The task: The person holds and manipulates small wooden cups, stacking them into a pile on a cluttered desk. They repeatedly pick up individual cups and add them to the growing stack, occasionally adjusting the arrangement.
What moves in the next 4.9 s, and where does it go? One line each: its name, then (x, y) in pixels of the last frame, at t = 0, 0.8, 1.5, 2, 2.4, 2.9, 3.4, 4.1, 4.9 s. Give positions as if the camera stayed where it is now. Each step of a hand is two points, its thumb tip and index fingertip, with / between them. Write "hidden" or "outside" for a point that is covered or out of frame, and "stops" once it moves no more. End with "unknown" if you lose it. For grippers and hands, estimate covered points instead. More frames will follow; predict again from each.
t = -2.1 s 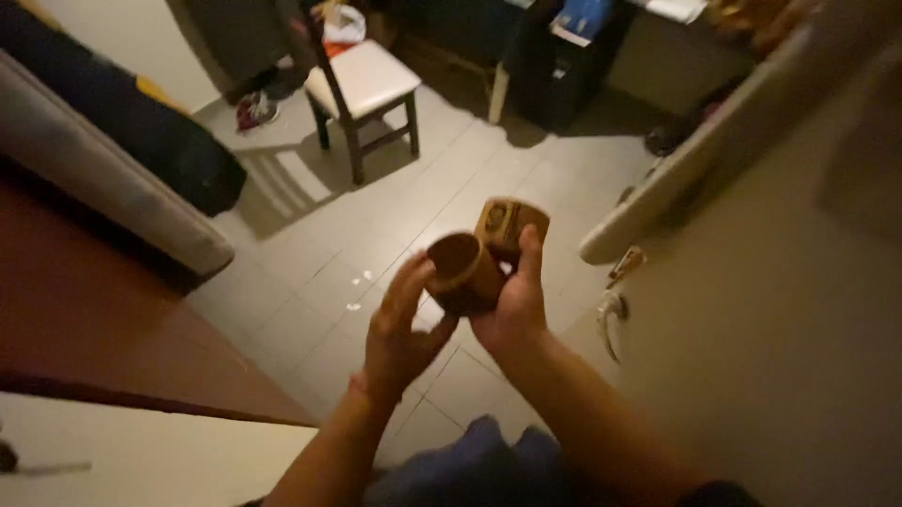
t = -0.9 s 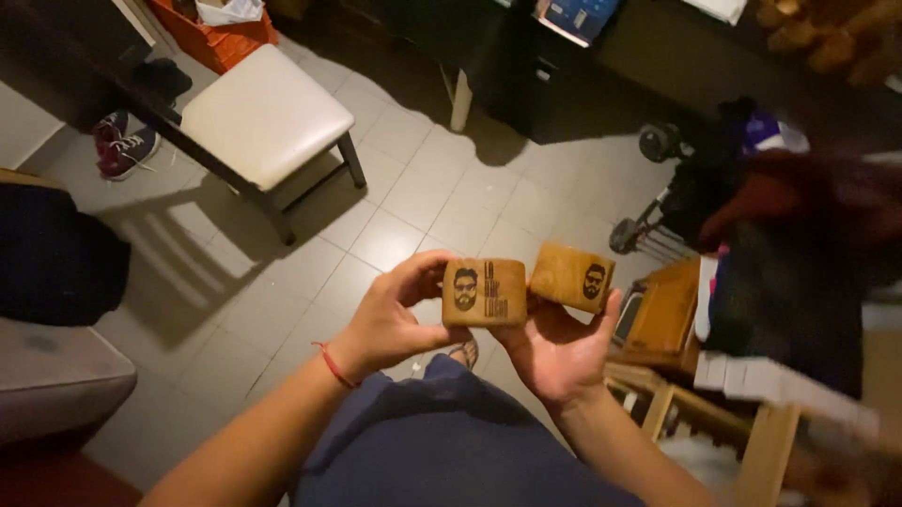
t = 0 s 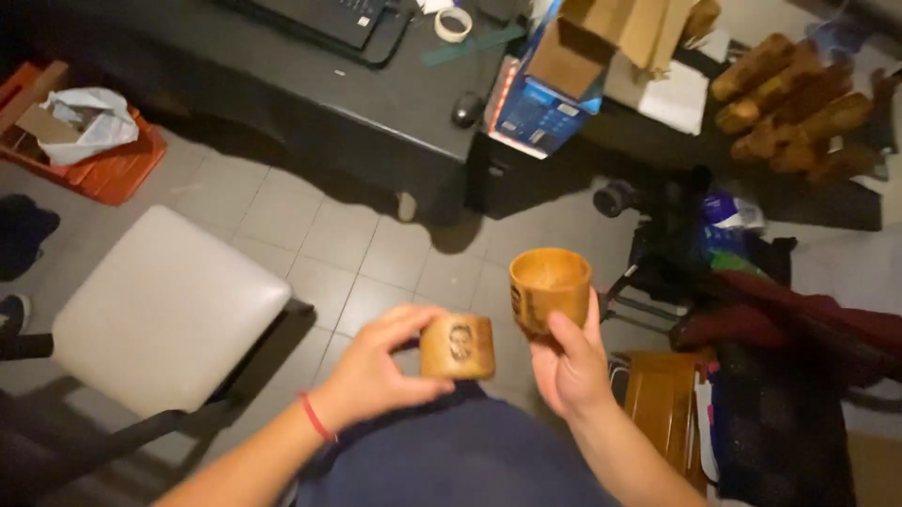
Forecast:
wooden cup with engraved face and text: (457, 346) (300, 37) outside outside outside outside outside outside outside
wooden cup with engraved face: (550, 290) (394, 70) (411, 69) stops
left hand: (453, 390)/(445, 316) (321, 66)/(272, 21) outside outside outside outside outside outside outside
right hand: (551, 315)/(570, 272) (384, 90)/(402, 55) (288, 14)/outside outside outside outside outside outside outside

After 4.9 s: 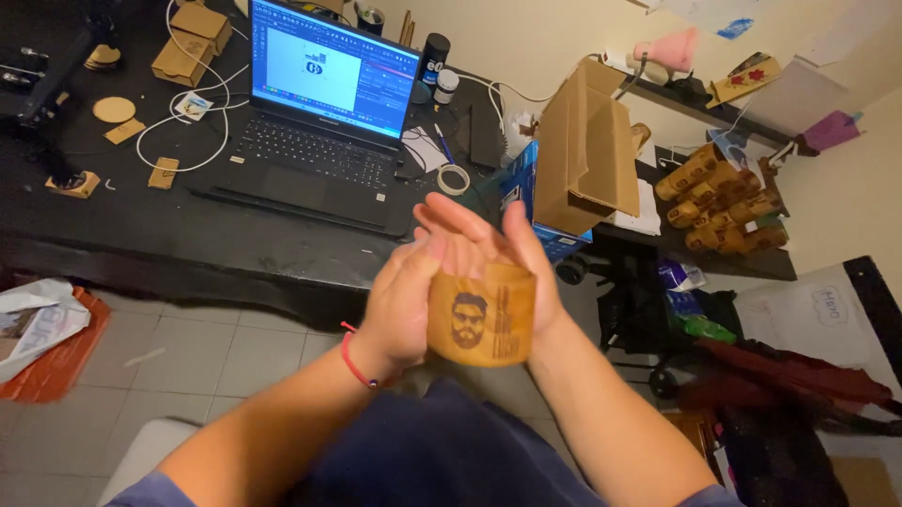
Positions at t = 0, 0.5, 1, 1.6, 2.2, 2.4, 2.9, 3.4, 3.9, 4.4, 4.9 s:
wooden cup with engraved face and text: (481, 315) (471, 298) (481, 323) (465, 334) (478, 332) (472, 304) (551, 340) (758, 416) outside (887, 404) (802, 292)
left hand: (440, 234)/(440, 290) (445, 233)/(452, 278) (470, 406)/(480, 264) (461, 342)/(468, 277) (449, 314)/(472, 277) (455, 316)/(474, 271) (546, 363)/(572, 296) (777, 424)/(801, 370) outside outside (803, 286)/(815, 283)
right hand: (515, 206)/(432, 202) (536, 238)/(462, 228) (511, 250)/(443, 272) (535, 258)/(424, 281) (553, 277)/(428, 294) (525, 264)/(458, 260) (601, 327)/(526, 284) (773, 414)/(712, 353) outside/(884, 415) (850, 408)/(863, 380) (785, 298)/(798, 281)

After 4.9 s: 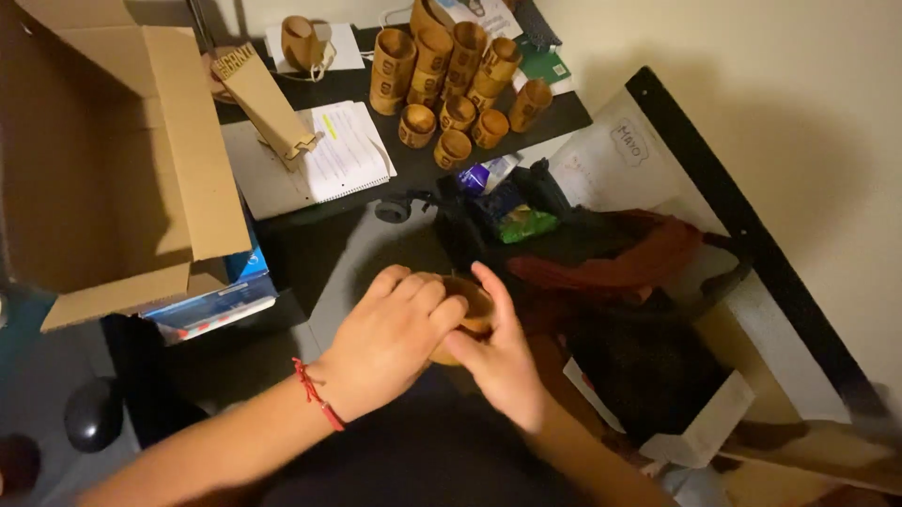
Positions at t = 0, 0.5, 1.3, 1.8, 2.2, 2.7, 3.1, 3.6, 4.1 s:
wooden cup with engraved face and text: (459, 318) (455, 214) (496, 160) (508, 151) (485, 156) (494, 84) (470, 91) (500, 104) (501, 102)
left hand: (442, 326)/(455, 314) (454, 242)/(436, 168) (483, 155)/(482, 170) (524, 169)/(486, 154) (507, 186)/(456, 137) (409, 262)/(371, 250) (361, 491)/outside (353, 456)/(329, 463) (351, 461)/(328, 472)
right hand: (443, 337)/(476, 268) (493, 207)/(447, 212) (517, 192)/(483, 125) (519, 183)/(495, 130) (518, 178)/(473, 141) (495, 102)/(490, 64) (479, 106)/(465, 68) (504, 118)/(499, 84) (502, 115)/(502, 79)

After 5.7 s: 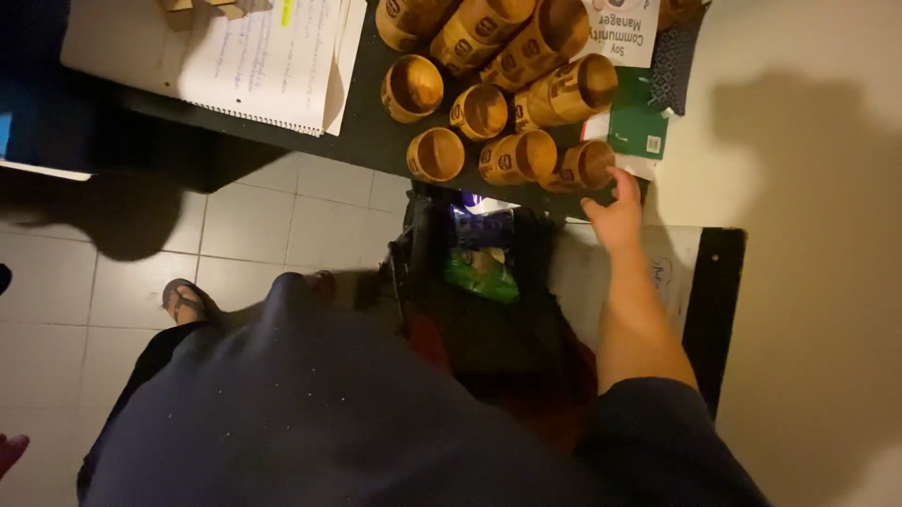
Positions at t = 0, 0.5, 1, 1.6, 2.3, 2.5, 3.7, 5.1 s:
engraved wooden cup: (588, 165) (596, 163) (610, 145) (433, 75) (417, 71) stops
darker engraved wooden cup: (557, 177) (557, 177) (557, 177) (557, 177) (557, 177) (557, 177) (557, 177) (593, 181)
right hand: (585, 203)/(608, 168) (595, 190)/(599, 182) (604, 175)/(615, 173) (433, 111)/(442, 101) (414, 105)/(419, 99) (411, 104)/(419, 100) (421, 107)/(417, 99) (578, 211)/(585, 209)

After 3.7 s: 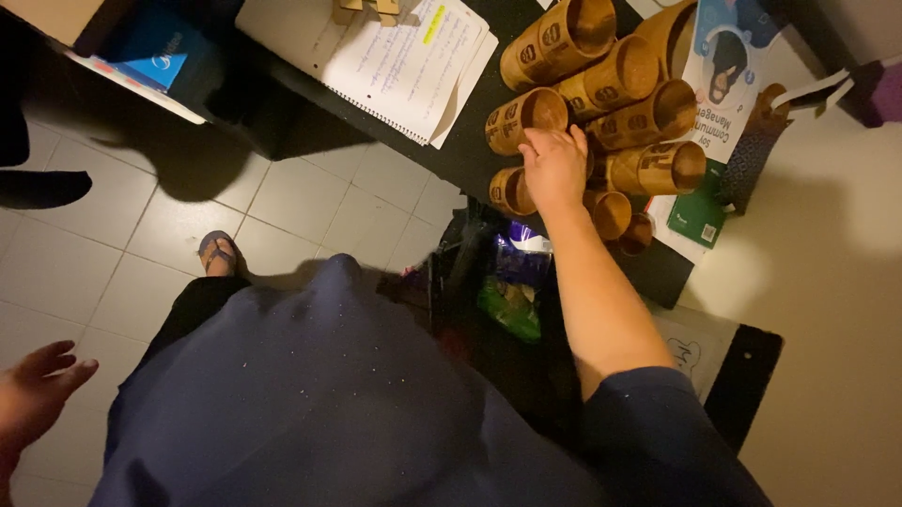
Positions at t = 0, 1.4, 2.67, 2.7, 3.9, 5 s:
wooden cup with engraved face and text: (609, 214) (609, 214) (615, 214) (617, 214) (648, 232) (648, 232)
engraved wooden cup: (569, 212) (569, 212) (588, 211) (590, 212) (626, 229) (626, 229)
darker engraved wooden cup: (633, 234) (650, 255) (252, 242) (247, 240) (295, 247) (539, 236)
small light engraved wooden cup: (568, 161) (568, 161) (568, 161) (568, 161) (566, 233) (538, 318)
left hand: (93, 361)/(75, 343) (116, 314)/(89, 286) (258, 285)/(239, 197) (253, 283)/(232, 197) (308, 303)/(289, 201) (496, 303)/(498, 187)
right hand: (525, 147)/(523, 139) (633, 278)/(640, 278) (538, 234)/(563, 200) (538, 233)/(564, 201) (562, 256)/(558, 253) (538, 283)/(564, 310)

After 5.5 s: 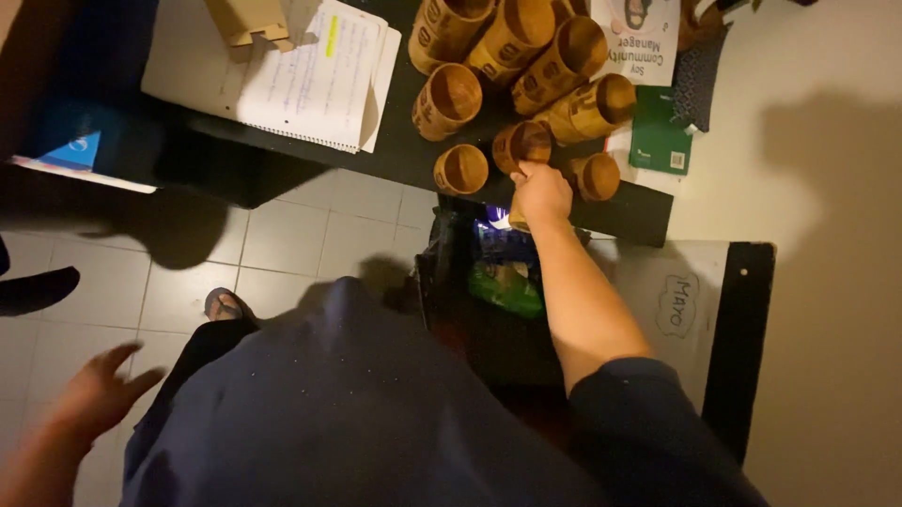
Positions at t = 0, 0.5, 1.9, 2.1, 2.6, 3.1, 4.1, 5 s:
darker engraved wooden cup: (523, 146) (510, 145) (512, 144) (512, 144) (510, 140) (417, 194) (227, 279) (540, 142)
small light engraved wooden cup: (520, 213) (516, 214) (549, 161) (534, 192) (527, 193) (518, 193) stops
left hand: (165, 370)/(142, 345) (139, 405)/(115, 395) (139, 415)/(117, 398) (146, 401)/(127, 381) (130, 392)/(111, 377) (194, 303)/(182, 271) (233, 359)/(228, 198) (260, 309)/(233, 232)
right hand: (517, 175)/(514, 172) (508, 177)/(519, 161) (538, 184)/(548, 158) (523, 215)/(525, 190) (505, 171)/(507, 165) (447, 209)/(448, 197) (305, 361)/(339, 350) (524, 169)/(536, 173)

